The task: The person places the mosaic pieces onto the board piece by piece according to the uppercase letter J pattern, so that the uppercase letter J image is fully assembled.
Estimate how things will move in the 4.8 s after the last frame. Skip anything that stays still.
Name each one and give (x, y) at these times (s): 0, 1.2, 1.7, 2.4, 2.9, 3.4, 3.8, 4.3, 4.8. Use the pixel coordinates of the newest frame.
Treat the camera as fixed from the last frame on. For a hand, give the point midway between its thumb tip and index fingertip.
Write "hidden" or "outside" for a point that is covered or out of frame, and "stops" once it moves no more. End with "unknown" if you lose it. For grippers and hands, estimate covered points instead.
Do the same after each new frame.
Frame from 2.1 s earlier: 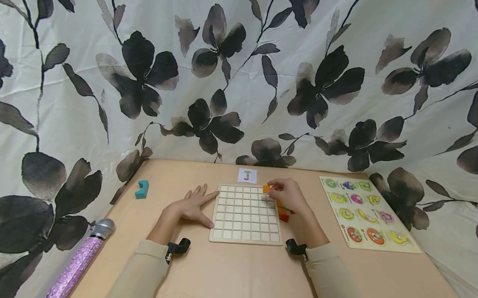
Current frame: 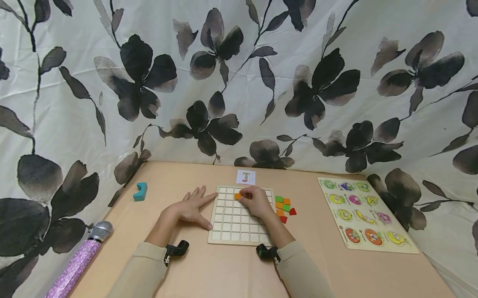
right hand: (237, 198) (237, 197) (237, 191) (254, 183) (268, 181) (274, 185) (276, 189) (276, 196) (276, 198)

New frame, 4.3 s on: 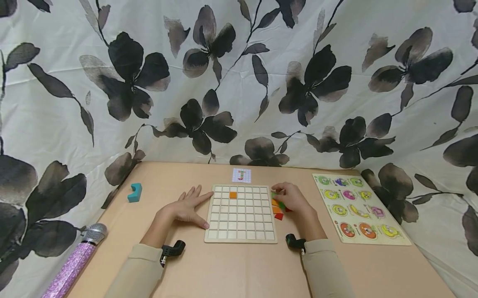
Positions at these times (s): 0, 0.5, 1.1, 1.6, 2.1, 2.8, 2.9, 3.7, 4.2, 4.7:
green square mosaic tile: (274, 196) (275, 196) (274, 195) (273, 195) (271, 191) (261, 188) (260, 188) (248, 185) (243, 188) (241, 191)
right hand: (271, 194) (271, 196) (271, 195) (272, 194) (270, 189) (261, 188) (259, 188) (248, 186) (243, 189) (241, 193)

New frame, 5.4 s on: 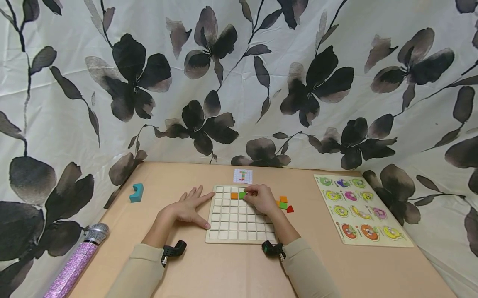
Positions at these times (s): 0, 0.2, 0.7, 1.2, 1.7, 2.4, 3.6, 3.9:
right hand: (242, 195) (242, 196) (242, 196) (242, 196) (244, 190) (253, 184) (275, 188) (278, 190)

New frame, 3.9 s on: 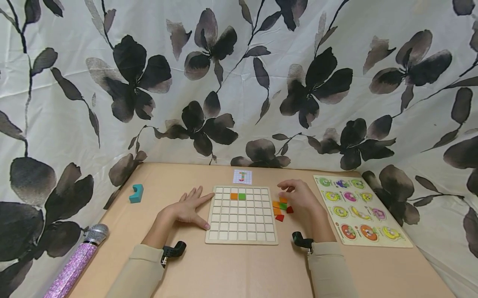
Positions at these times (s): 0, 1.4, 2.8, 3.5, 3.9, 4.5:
orange square mosaic tile: (283, 199) (283, 200) (283, 196) (278, 193) (277, 192) (271, 190)

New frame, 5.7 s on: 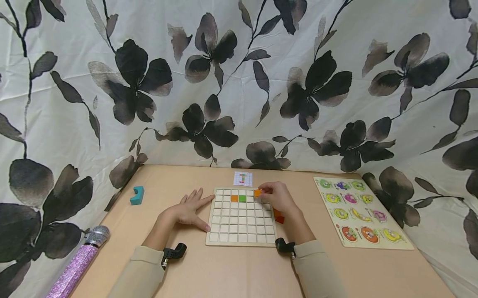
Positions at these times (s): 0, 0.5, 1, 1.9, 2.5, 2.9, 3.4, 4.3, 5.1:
orange square mosaic tile: (258, 193) (252, 195) (251, 196) stops
right hand: (257, 193) (252, 196) (250, 197) (250, 198) (250, 199) (250, 198) (253, 192) (267, 193) (273, 199)

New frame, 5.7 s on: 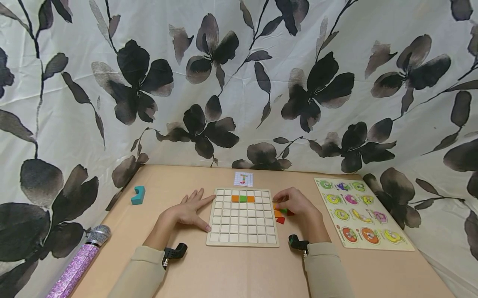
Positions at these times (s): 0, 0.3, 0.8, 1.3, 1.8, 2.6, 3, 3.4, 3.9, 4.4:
yellow-orange square mosaic tile: (276, 206) (276, 206) (276, 206) (276, 205) (276, 204) (271, 202) (268, 200) (264, 198) (257, 198) (253, 199)
right hand: (273, 205) (273, 206) (273, 207) (273, 206) (274, 205) (270, 200) (268, 200) (264, 199) (258, 199) (252, 201)

